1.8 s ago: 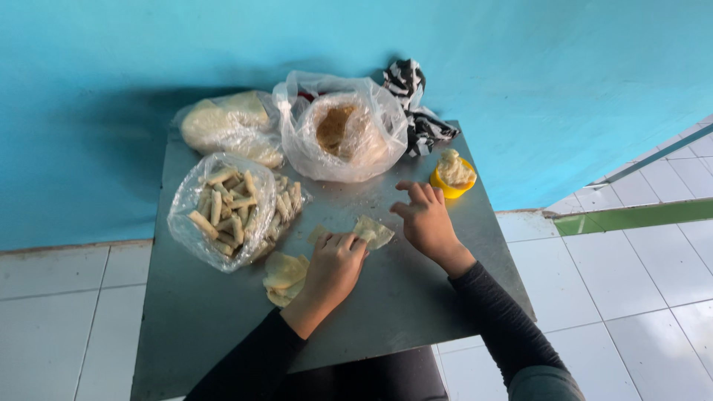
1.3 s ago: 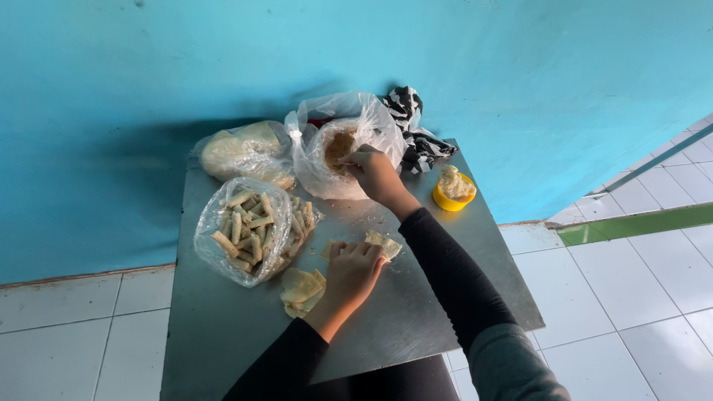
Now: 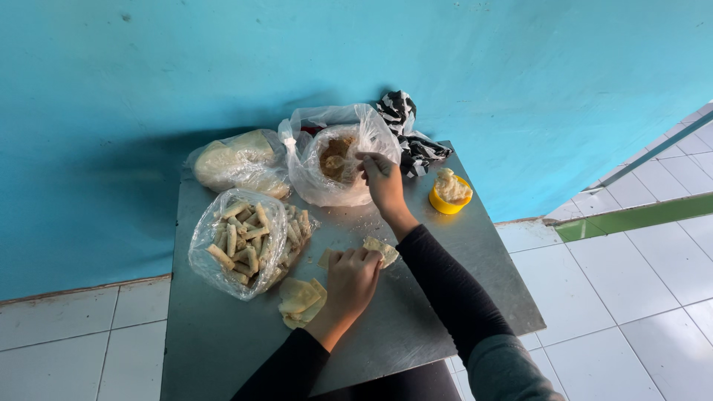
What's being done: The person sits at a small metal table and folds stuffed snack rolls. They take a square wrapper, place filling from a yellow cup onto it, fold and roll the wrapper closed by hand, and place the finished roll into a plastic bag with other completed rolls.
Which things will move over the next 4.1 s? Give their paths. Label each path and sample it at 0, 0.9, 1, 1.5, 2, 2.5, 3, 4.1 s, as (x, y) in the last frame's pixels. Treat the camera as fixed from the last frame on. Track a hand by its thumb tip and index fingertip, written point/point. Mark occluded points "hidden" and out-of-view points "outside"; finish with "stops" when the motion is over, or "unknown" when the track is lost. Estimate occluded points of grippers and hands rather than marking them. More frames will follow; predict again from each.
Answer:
small thin spoon: (343, 163) (387, 251) (387, 252) (391, 254) hidden hidden hidden hidden
left hand: (381, 260)/(379, 260) (366, 265)/(358, 261) (363, 263)/(356, 261) (362, 270)/(353, 262) (355, 274)/(349, 272) (353, 272)/(344, 267) (351, 272)/(345, 271) (360, 267)/(359, 254)
right hand: (366, 158)/(356, 156) (413, 242)/(399, 243) (412, 244)/(399, 245) (419, 252)/(409, 253) (424, 198)/(409, 193) (399, 233)/(397, 218) (394, 258)/(395, 252) (381, 259)/(380, 249)

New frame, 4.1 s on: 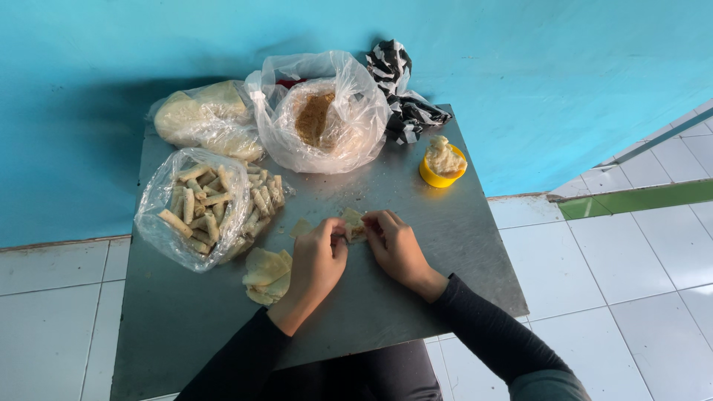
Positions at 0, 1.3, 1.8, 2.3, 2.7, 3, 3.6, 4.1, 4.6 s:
pale pastry wrapper: (354, 226) (353, 224) (349, 223) (351, 219) (350, 213) (351, 217) (350, 201) hidden hidden
pale pastry wrapper: (265, 267) (265, 267) (265, 267) (265, 267) (265, 267) (265, 267) (265, 267) (261, 266) (266, 233)
left hand: (344, 237)/(344, 223) (351, 223)/(345, 220) (349, 230)/(344, 225) (350, 216)/(341, 213) (350, 213)/(338, 212) (348, 216)/(342, 214) (350, 197)/(341, 192) (217, 187)/(192, 176) (279, 260)/(254, 232)
right hand: (367, 229)/(366, 219) (356, 220)/(357, 217) (358, 229)/(357, 220) (356, 215)/(358, 209) (354, 210)/(361, 205) (356, 218)/(359, 210) (362, 166)/(369, 161) (290, 264)/(287, 245) (297, 217)/(293, 217)

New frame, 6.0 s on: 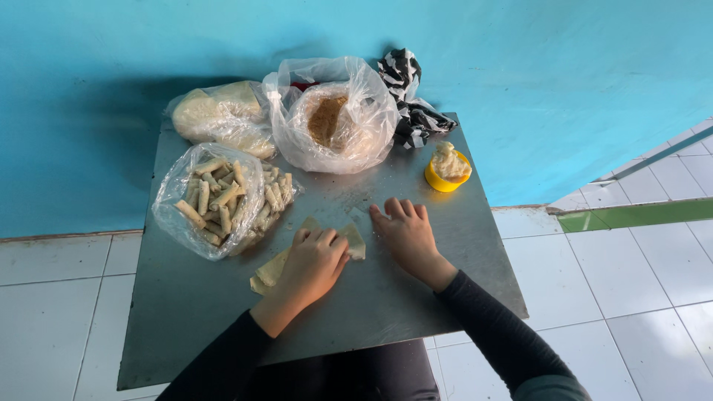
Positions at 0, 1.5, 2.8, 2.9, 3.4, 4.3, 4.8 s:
pale pastry wrapper: (352, 243) (353, 244) (367, 227) stops
left hand: (349, 257)/(344, 253) (343, 240)/(336, 239) (360, 222)/(348, 219) (357, 221)/(343, 217) (358, 226)/(353, 225) (358, 224)/(355, 220) (283, 218)/(277, 207)
right hand: (386, 229)/(372, 207) (381, 237)/(354, 220) (375, 171)/(372, 155) (360, 154)/(352, 137) (325, 146)/(322, 138) (337, 116)/(337, 110) (372, 119)/(366, 117)

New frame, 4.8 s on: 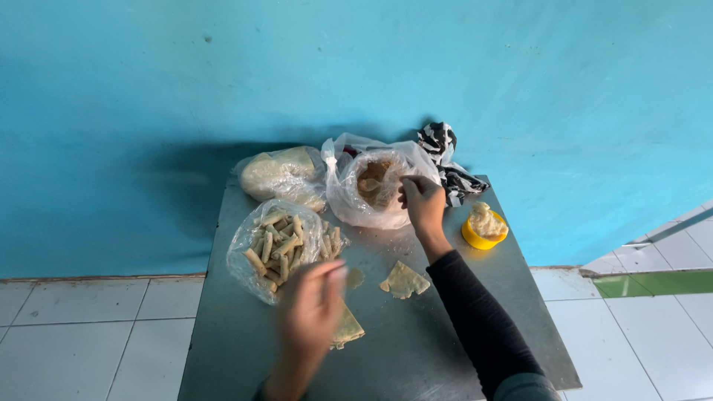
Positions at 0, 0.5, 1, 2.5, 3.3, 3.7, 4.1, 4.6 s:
small thin spoon: (385, 184) (400, 178) (416, 259) (419, 288) hidden hidden hidden hidden
right hand: (406, 181)/(401, 179) (437, 184)/(429, 182) (452, 257)/(442, 254) (446, 295)/(439, 288) (406, 240)/(407, 222) (419, 284)/(420, 278) (407, 287)/(403, 274) (400, 295)/(398, 283)

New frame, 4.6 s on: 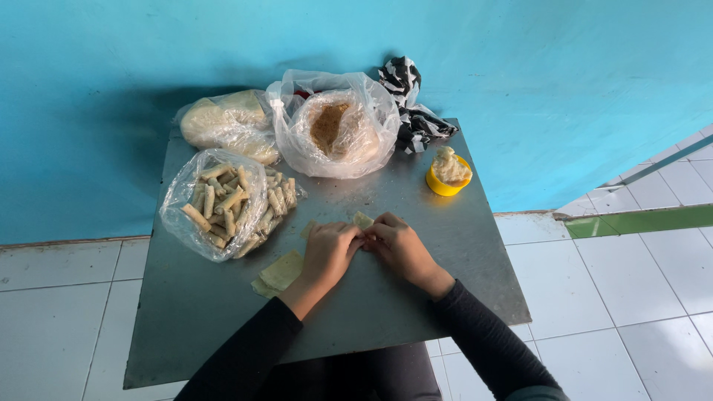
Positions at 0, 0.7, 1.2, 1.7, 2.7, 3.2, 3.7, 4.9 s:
pale pastry wrapper: (362, 227) (365, 230) (363, 226) (367, 232) (360, 219) (352, 204) (281, 208) hidden
pale pastry wrapper: (282, 271) (282, 271) (282, 271) (282, 271) (282, 271) (282, 271) (279, 275) (344, 197)
left hand: (362, 239)/(359, 236) (358, 228)/(353, 227) (357, 228)/(356, 228) (367, 234)/(360, 227) (351, 208)/(343, 197) (299, 236)/(292, 230) (281, 278)/(268, 263) (350, 214)/(352, 208)
right hand: (367, 244)/(366, 233) (363, 228)/(370, 224) (368, 238)/(371, 230) (371, 235)/(373, 224) (364, 211)/(371, 201) (346, 205)/(349, 200) (263, 223)/(267, 211) (362, 211)/(361, 205)

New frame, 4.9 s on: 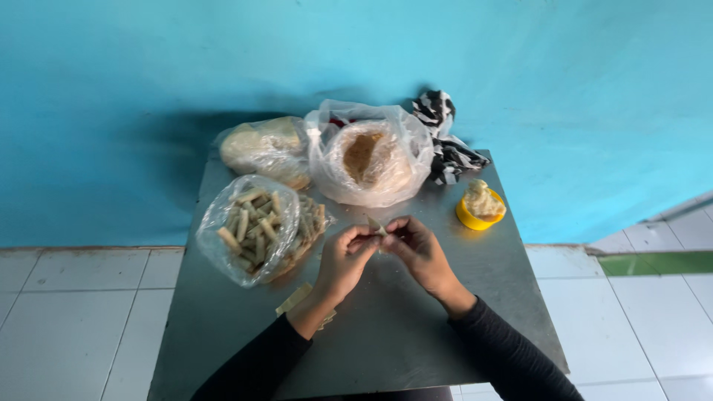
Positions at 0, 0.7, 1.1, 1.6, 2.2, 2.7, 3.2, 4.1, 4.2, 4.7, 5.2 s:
pale pastry wrapper: (377, 228) (342, 221) (347, 226) (383, 236) (351, 233) (356, 235) (391, 254) (393, 259) stops
pale wrapper piece: hidden (397, 231) (383, 259) (383, 259) (389, 252) (387, 251) (399, 272) hidden hidden hidden hidden
left hand: (376, 241)/(378, 234) (326, 231)/(328, 221) (340, 233)/(341, 225) (372, 252)/(375, 242) (341, 237)/(341, 224) (349, 241)/(351, 230) (377, 256)/(377, 249) (374, 268)/(374, 258) stops
right hand: (388, 238)/(388, 232) (401, 240)/(402, 237) (382, 261)/(384, 241) (401, 233)/(390, 234) (404, 251)/(404, 247) (387, 265)/(383, 253) (402, 247)/(399, 239) (403, 271)/(409, 259) (402, 270)/(410, 261) (508, 227)/(491, 196) (511, 236)/(491, 209)

